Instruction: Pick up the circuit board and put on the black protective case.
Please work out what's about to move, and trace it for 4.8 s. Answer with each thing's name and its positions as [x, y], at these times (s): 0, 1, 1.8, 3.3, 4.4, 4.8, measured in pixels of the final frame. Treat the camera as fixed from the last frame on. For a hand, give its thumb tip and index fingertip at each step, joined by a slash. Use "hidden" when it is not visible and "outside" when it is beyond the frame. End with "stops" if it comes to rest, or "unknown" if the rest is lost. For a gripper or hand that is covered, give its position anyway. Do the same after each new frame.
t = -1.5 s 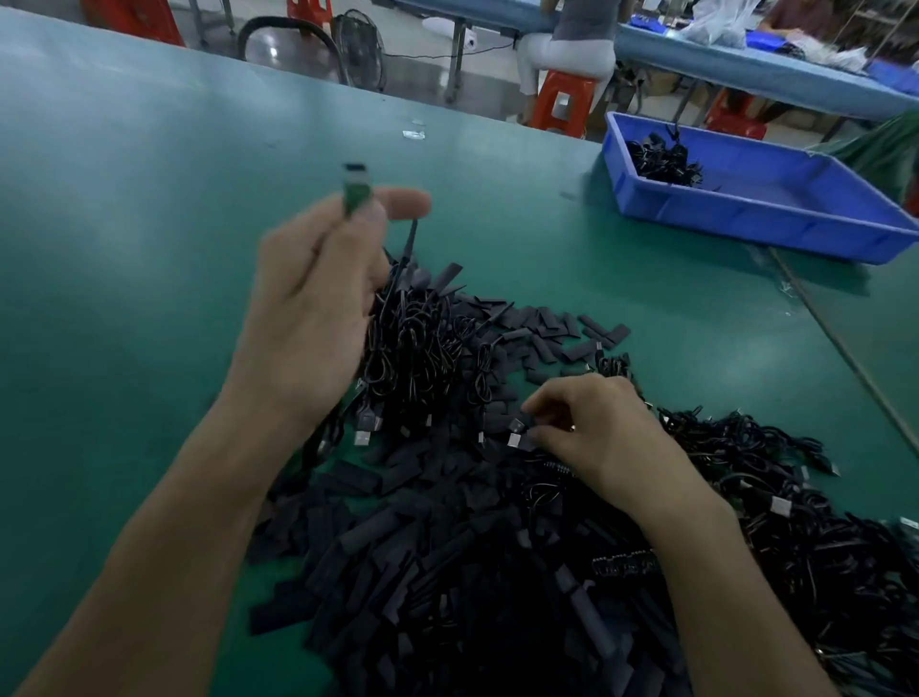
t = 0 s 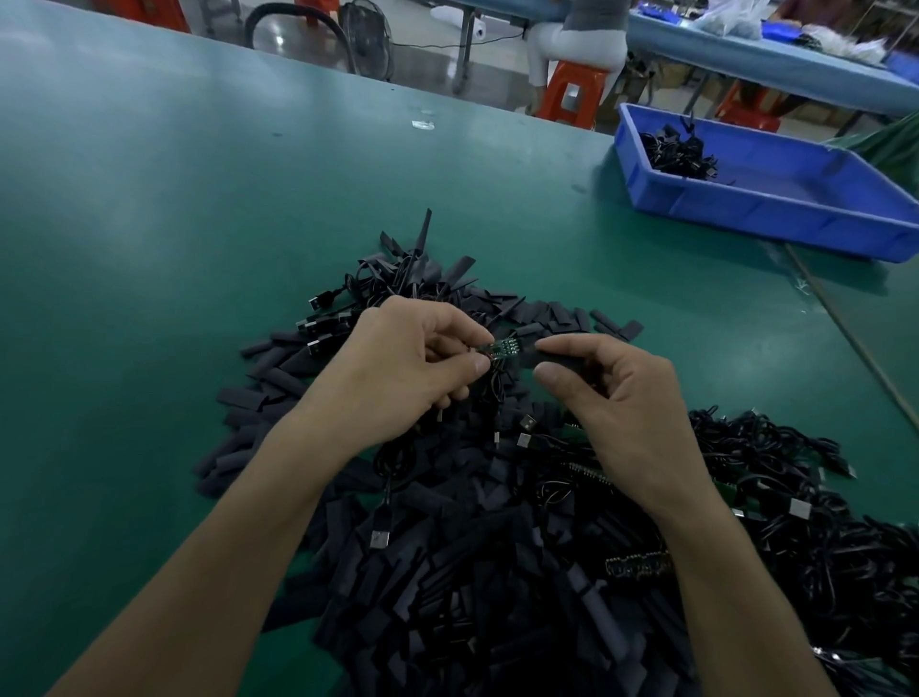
small green circuit board with cable: [501, 349] [500, 352] [497, 345] [508, 354] [509, 376] [514, 373]
black protective sleeve: hidden hidden [526, 402] [558, 366] [552, 383] [550, 379]
left hand: [484, 363]/[490, 351] [481, 353]/[496, 339] [480, 351]/[480, 340] [489, 360]/[489, 358] [498, 376]/[502, 373] [507, 374]/[490, 370]
right hand: [533, 369]/[535, 345] [495, 441]/[482, 426] [512, 395]/[521, 389] [524, 374]/[533, 336] [528, 401]/[524, 355] [525, 388]/[520, 354]

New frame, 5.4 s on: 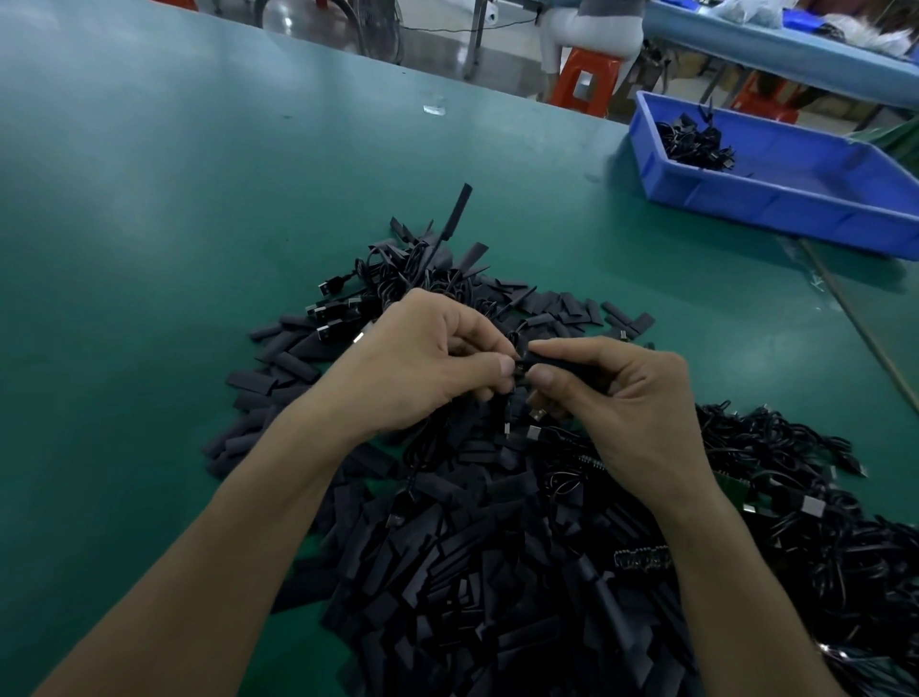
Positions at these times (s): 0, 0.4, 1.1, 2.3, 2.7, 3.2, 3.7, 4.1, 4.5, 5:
small green circuit board with cable: [523, 368] [520, 370] [541, 341] hidden hidden hidden hidden hidden hidden hidden
small green circuit board with cable: hidden hidden hidden hidden hidden hidden hidden [577, 366] [479, 222] [483, 294]
black protective sleeve: [563, 369] [557, 370] [567, 311] hidden hidden hidden hidden hidden hidden hidden
green circuit board strip with cables: [595, 463] [595, 463] hidden [591, 436] [651, 312] [587, 353] [576, 369] [599, 377] [654, 328] [557, 413]
left hand: [508, 365]/[512, 369] [507, 368]/[506, 381] [541, 350]/[542, 365] [418, 230]/[409, 237] [560, 316]/[548, 303] [580, 360]/[569, 365] [574, 378]/[560, 379] [578, 362]/[583, 375] [489, 219]/[505, 234] [466, 304]/[501, 273]
right hand: [534, 372]/[531, 343] [526, 375]/[524, 334] [548, 316]/[586, 278] [591, 456]/[569, 394] [639, 320]/[623, 273] [592, 361]/[603, 316] [571, 371]/[570, 387] [590, 366]/[580, 371] [663, 309]/[659, 311] [496, 413]/[466, 412]

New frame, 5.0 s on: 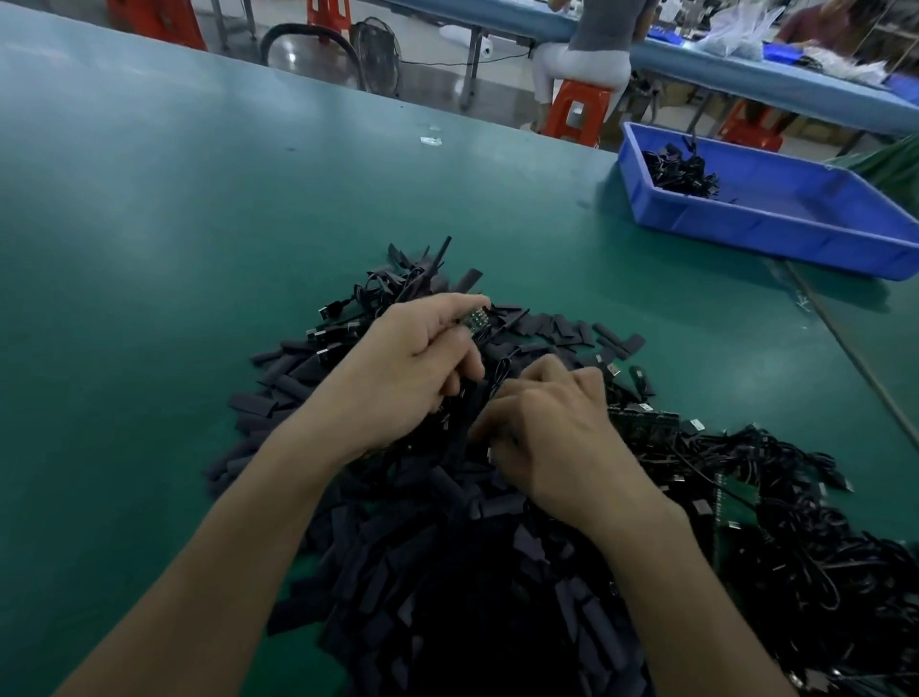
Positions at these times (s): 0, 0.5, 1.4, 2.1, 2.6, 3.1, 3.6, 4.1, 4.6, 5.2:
small green circuit board with cable: [475, 319] [491, 320] [497, 352] [503, 363] [503, 366] [497, 390] [504, 387] [510, 386] [506, 386] [510, 376]
black protective sleeve: hidden hidden [549, 369] [555, 368] [554, 368] [548, 389] [549, 388] [546, 386] [539, 386] [536, 368]
left hand: [458, 329]/[492, 300] [474, 329]/[482, 325] [464, 358]/[489, 337] [470, 367]/[496, 351] [473, 370]/[501, 361] [474, 385]/[499, 373] [477, 384]/[487, 380] [501, 382]/[497, 375] [495, 384]/[497, 391] [505, 387]/[500, 374]
right hand: [489, 433]/[460, 432] [428, 474]/[443, 461] [528, 373]/[531, 344] [538, 361]/[538, 351] [535, 367]/[538, 350] [522, 398]/[516, 369] [530, 392]/[524, 370] [527, 388]/[521, 368] [524, 388]/[522, 364] [521, 377]/[538, 344]

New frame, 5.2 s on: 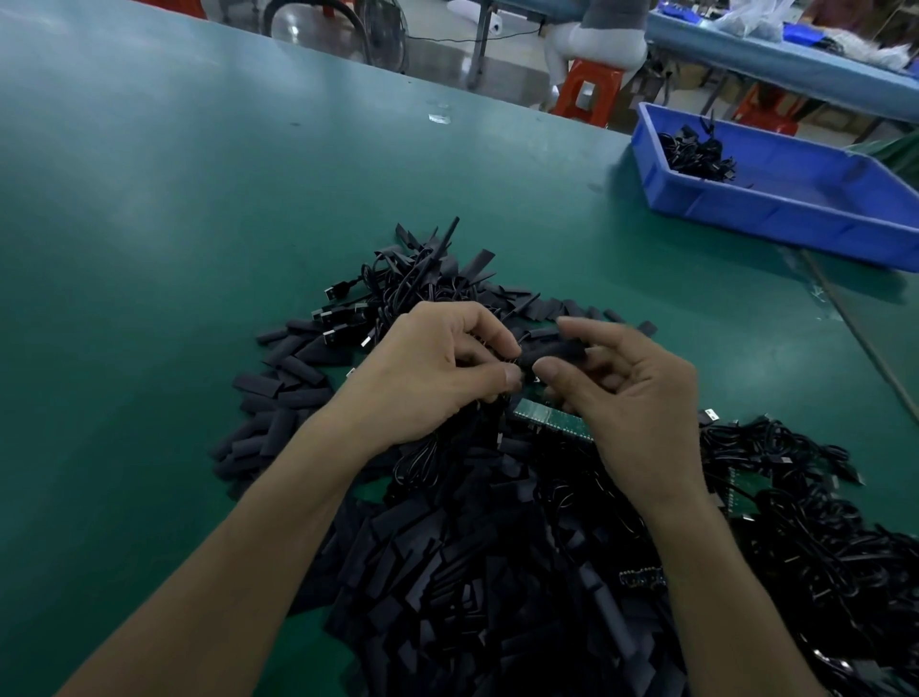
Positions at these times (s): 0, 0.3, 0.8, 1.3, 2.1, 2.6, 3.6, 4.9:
small green circuit board with cable: hidden hidden hidden hidden hidden [558, 385] [446, 212] [507, 320]
black protective sleeve: [553, 352] [551, 345] [545, 326] [444, 206] hidden hidden hidden hidden
green circuit board strip with cables: [554, 418] [554, 418] [554, 418] [571, 388] [573, 377] [580, 391] [604, 369] [559, 435]
left hand: [519, 371]/[514, 358] [529, 372]/[518, 353] [531, 358]/[513, 334] [454, 213]/[439, 207] [558, 387]/[549, 384] [564, 404]/[548, 396] [439, 215]/[451, 235] [485, 315]/[497, 316]
right hand: [537, 361]/[555, 327] [551, 349]/[572, 320] [549, 356]/[562, 311] [575, 381]/[559, 373] [579, 384]/[573, 394] [561, 396]/[568, 397] [604, 342]/[608, 325] [533, 363]/[539, 350]

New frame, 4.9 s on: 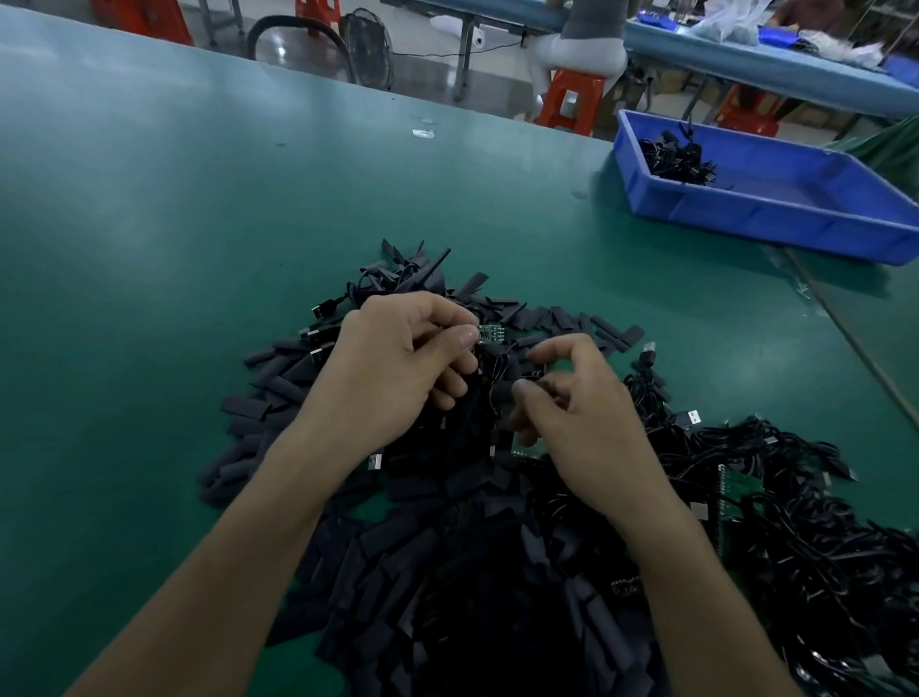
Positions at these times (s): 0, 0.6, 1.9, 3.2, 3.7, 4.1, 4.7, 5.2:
small green circuit board with cable: [490, 335] [499, 346] [501, 355] [504, 368] [507, 370] [513, 365] [522, 355] [523, 352]
black protective sleeve: [534, 374] [554, 364] [537, 373] [541, 375] [537, 364] [533, 350] [543, 344] [541, 337]
left hand: [468, 330]/[479, 331] [474, 339]/[486, 348] [490, 350]/[503, 365] [493, 375]/[496, 369] [498, 376]/[489, 361] [511, 371]/[493, 360] [520, 365]/[501, 357] [527, 361]/[506, 357]
right hand: [518, 376]/[522, 363] [526, 363]/[531, 338] [505, 376]/[507, 347] [513, 378]/[512, 350] [510, 372]/[525, 331] [534, 354]/[558, 324] [536, 348]/[562, 311] [539, 349]/[562, 305]

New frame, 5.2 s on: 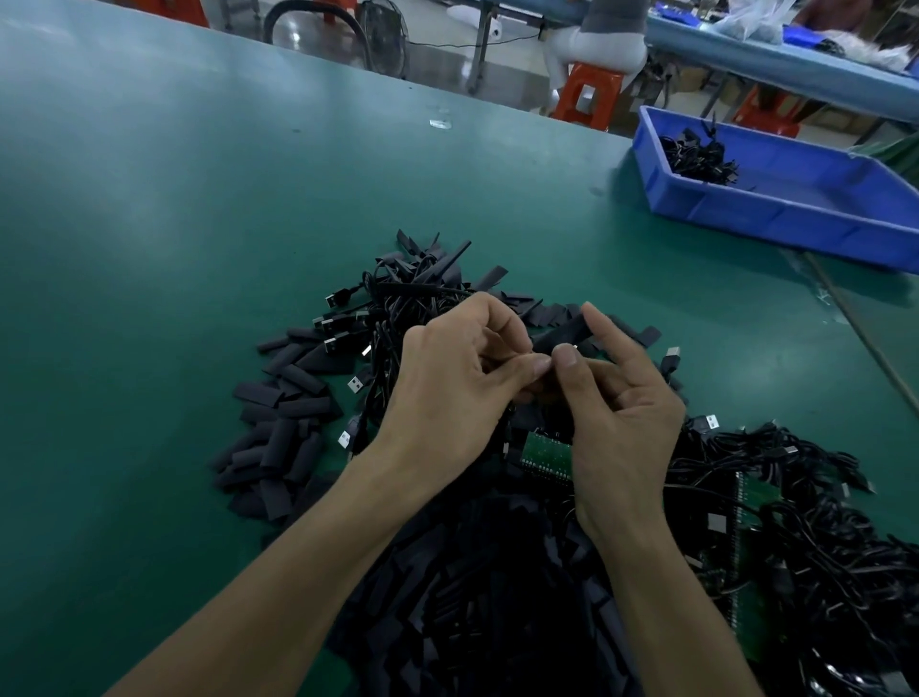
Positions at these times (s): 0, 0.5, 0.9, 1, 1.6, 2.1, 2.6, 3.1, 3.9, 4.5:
small green circuit board with cable: [546, 348] [574, 330] [464, 213] [448, 213] hidden hidden hidden hidden hidden hidden
small green circuit board with cable: hidden hidden hidden hidden hidden hidden [591, 404] [512, 215] [480, 310] [513, 329]
black protective sleeve: [564, 333] [607, 309] [486, 186] [466, 194] hidden hidden hidden hidden hidden hidden
green circuit board strip with cables: [549, 454] [549, 454] [549, 454] [549, 454] [572, 389] [596, 398] [612, 413] [609, 397] [595, 433] [585, 461]
left hand: [549, 358]/[529, 352] [565, 370]/[550, 349] [451, 232]/[451, 227] [436, 229]/[442, 222] [545, 286]/[549, 275] [589, 413]/[573, 398] [597, 408]/[589, 412] [512, 222]/[541, 250] [461, 309]/[466, 310] [483, 328]/[494, 321]
right hand: [562, 345]/[588, 302] [596, 315]/[626, 287] [529, 512]/[516, 417] [533, 482]/[519, 429] [570, 392]/[575, 390] [600, 413]/[597, 399] [606, 416]/[604, 410] [590, 398]/[606, 391] [480, 453]/[498, 451] [545, 354]/[549, 311]

